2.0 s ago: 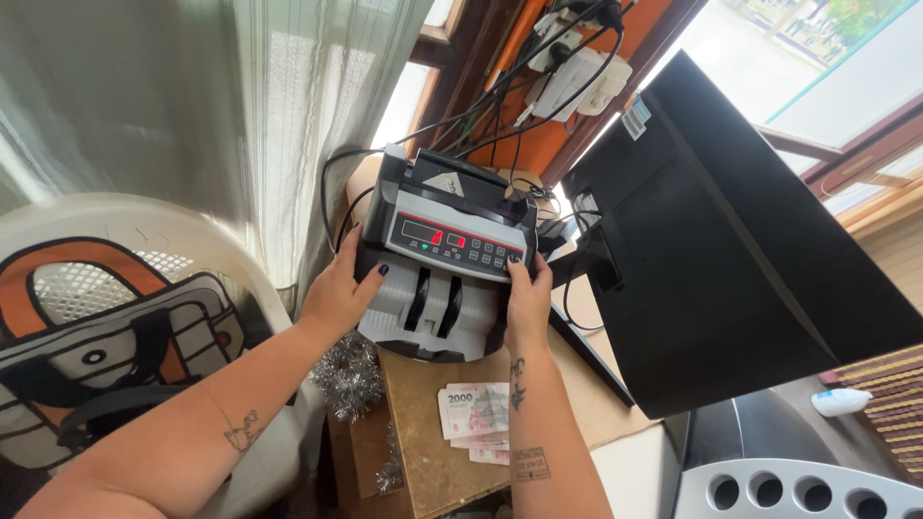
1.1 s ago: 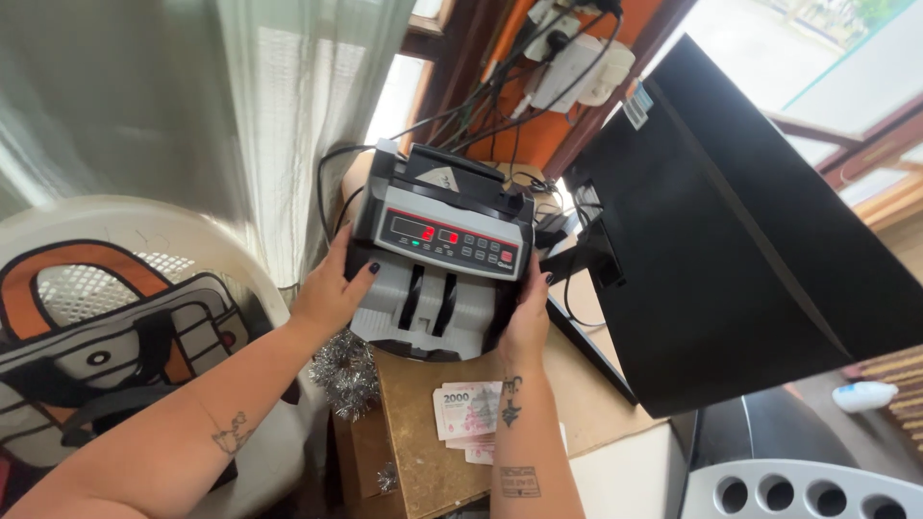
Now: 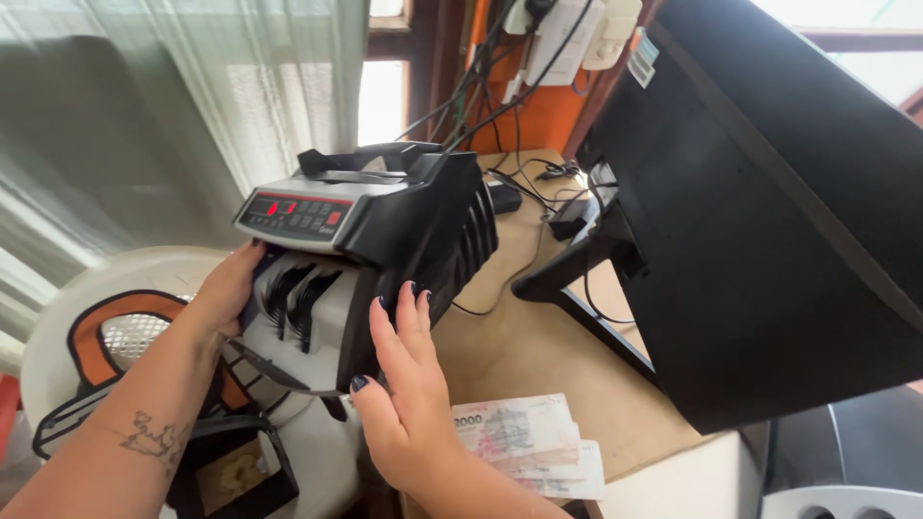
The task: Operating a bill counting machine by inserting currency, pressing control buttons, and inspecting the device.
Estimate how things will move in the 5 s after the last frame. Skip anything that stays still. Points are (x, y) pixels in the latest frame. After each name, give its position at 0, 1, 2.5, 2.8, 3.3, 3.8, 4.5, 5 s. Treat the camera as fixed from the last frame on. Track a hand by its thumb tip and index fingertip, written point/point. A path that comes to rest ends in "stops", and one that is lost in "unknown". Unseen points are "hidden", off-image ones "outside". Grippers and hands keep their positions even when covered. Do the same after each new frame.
black and silver bill counting machine: (361, 259) (410, 166) (465, 182) (470, 182) (482, 189) (475, 191) (387, 252) (351, 304)
left hand: (260, 238)/(281, 238) (322, 120)/(329, 144) (390, 49)/(412, 63) (424, 157)/(391, 97) (371, 193)/(339, 162) (432, 320)/(455, 314) (284, 206)/(314, 228) (249, 313)/(295, 290)
right hand: (375, 379)/(379, 304) (492, 197)/(501, 161) (528, 198)/(552, 194) (542, 198)/(560, 195) (552, 202)/(566, 200) (529, 205)/(551, 201) (454, 362)/(456, 322) (362, 469)/(399, 412)

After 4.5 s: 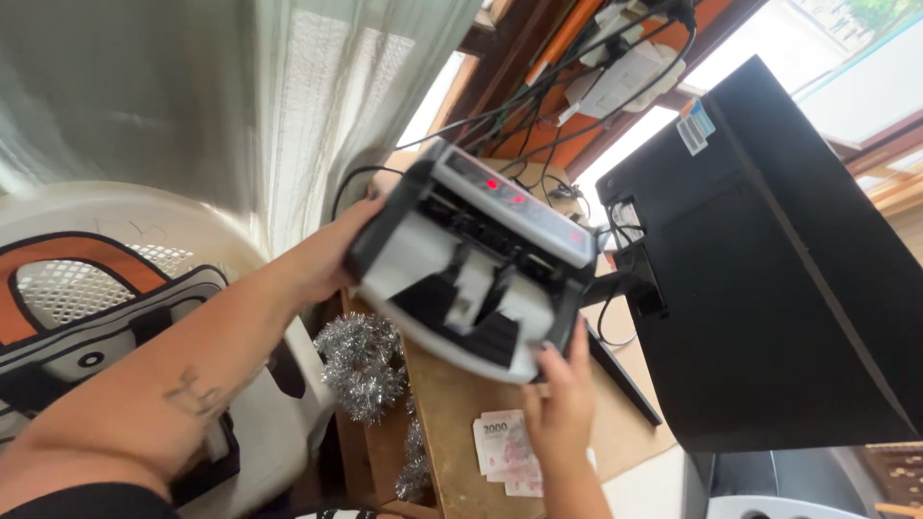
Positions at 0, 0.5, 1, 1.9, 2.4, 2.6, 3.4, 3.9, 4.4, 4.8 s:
black and silver bill counting machine: (476, 262) (436, 310) (440, 307) (473, 286) (477, 283) (477, 283) (477, 283) (477, 283) (477, 283) (475, 290)
left hand: (379, 196)/(400, 223) (320, 304)/(345, 277) (328, 320)/(340, 272) (396, 341)/(374, 284) (381, 346)/(359, 281) (374, 337)/(355, 274) (340, 321)/(333, 271) (485, 186)/(505, 195) (483, 193)/(491, 193) (489, 186)/(494, 192)
right hand: (531, 379)/(541, 343) (435, 474)/(488, 425) (476, 465)/(518, 396) (501, 361)/(531, 324) (501, 342)/(543, 305) (522, 328)/(567, 299) (554, 352)/(579, 314) (545, 404)/(570, 367) (572, 329)/(598, 295) (572, 276)/(583, 255)

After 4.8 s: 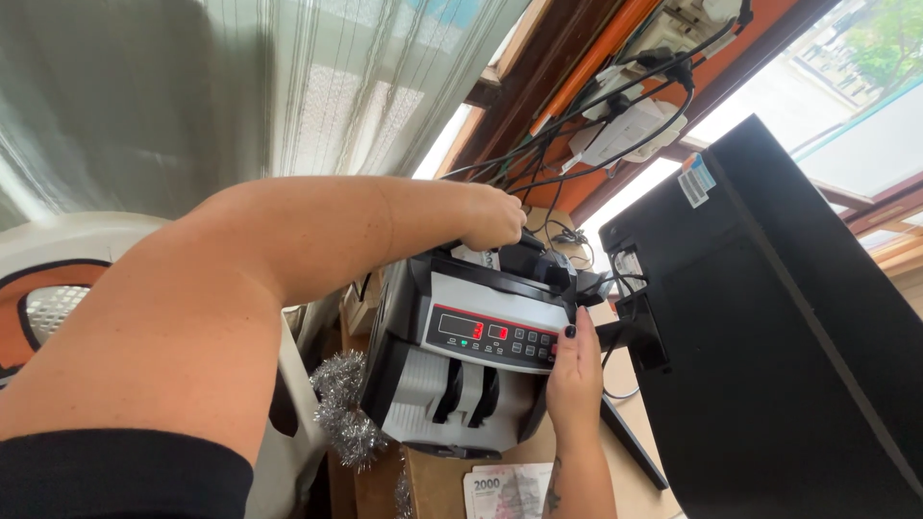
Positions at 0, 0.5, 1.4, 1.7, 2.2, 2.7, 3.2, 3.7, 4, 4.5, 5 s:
left hand: (489, 237)/(495, 242) (492, 232)/(495, 235) (500, 239)/(493, 229) (498, 234)/(493, 230) (501, 236)/(499, 235) (503, 234)/(501, 235) (505, 232)/(507, 236) (487, 245)/(481, 237) (491, 231)/(473, 229) (493, 229)/(476, 229) (495, 219)/(477, 225)
right hand: (570, 334)/(582, 311) (570, 324)/(577, 308) (497, 254)/(506, 254) (499, 251)/(505, 250) (502, 251)/(508, 251) (503, 249)/(508, 249) (509, 247)/(512, 248) (497, 256)/(501, 256) (501, 248)/(503, 254) (501, 243)/(504, 249) (504, 239)/(507, 246)

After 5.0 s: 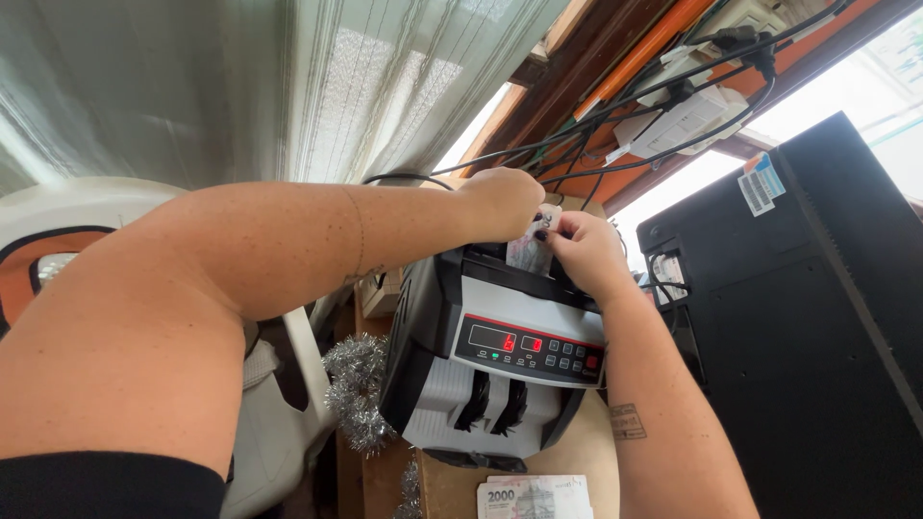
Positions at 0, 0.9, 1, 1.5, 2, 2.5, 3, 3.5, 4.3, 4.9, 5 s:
pink and white 2000 banknote: (529, 249) (532, 243) (532, 241) (554, 176) (618, 226) (594, 449) outside outside outside outside outside
left hand: (533, 214)/(512, 219) (535, 190)/(520, 196) (534, 187)/(522, 193) (563, 108)/(558, 123) (570, 165)/(547, 197) (531, 409)/(524, 427) outside outside outside outside/(490, 508) outside
right hand: (542, 238)/(545, 245) (538, 212)/(541, 219) (539, 212)/(542, 219) (582, 155)/(579, 150) (671, 275)/(643, 246) (659, 472)/(652, 447) outside outside outside outside/(638, 509) (635, 518)/(656, 494)

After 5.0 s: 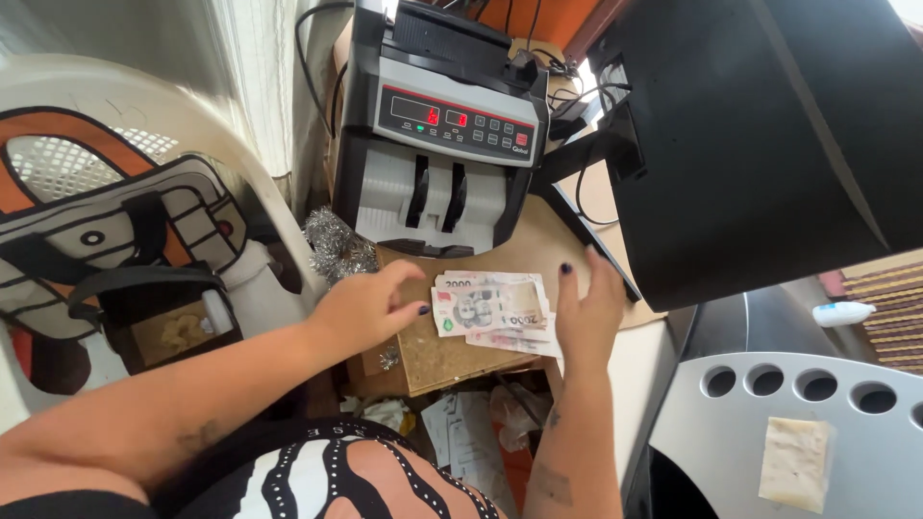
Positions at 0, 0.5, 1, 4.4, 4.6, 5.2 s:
black and silver bill counting machine: (441, 133) (441, 133) (441, 133) (465, 191) (465, 191) (467, 204)
left hand: (418, 310)/(420, 281) (329, 276)/(334, 258) (354, 231)/(338, 180) (374, 215)/(379, 218) (372, 216)/(371, 180) (386, 201)/(384, 200)
right hand: (565, 263)/(587, 248) (511, 140)/(548, 101) (515, 145)/(544, 109) (562, 221)/(564, 218) (558, 228)/(539, 206) (579, 241)/(547, 211)

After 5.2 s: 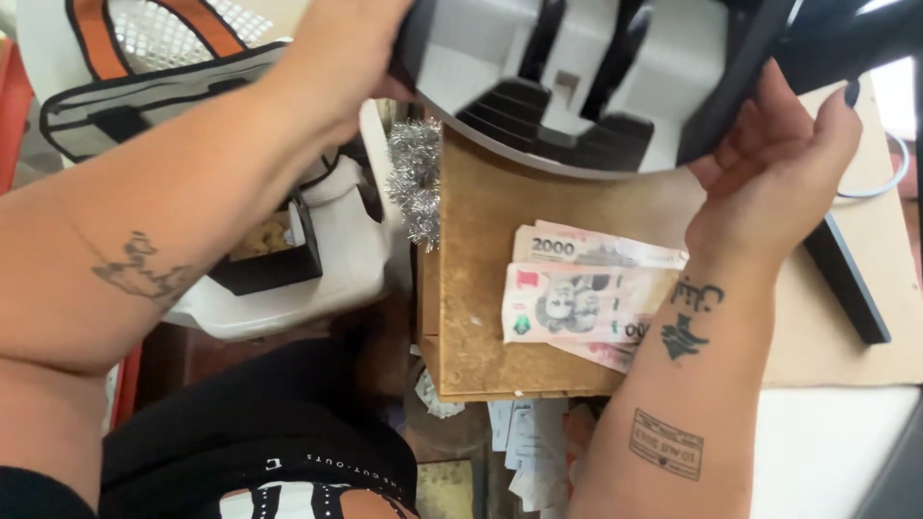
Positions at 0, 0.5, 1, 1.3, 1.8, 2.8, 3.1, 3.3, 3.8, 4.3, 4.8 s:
black and silver bill counting machine: (591, 36) (597, 46) outside outside outside outside outside outside outside outside outside
left hand: outside outside/(437, 1) outside (389, 12)/outside outside (381, 27)/outside (381, 30)/outside (374, 27)/outside (372, 23)/outside (370, 24)/outside outside
right hand: (836, 102)/(755, 55) (837, 106)/(731, 78) outside outside outside outside outside outside (797, 4)/outside outside outside

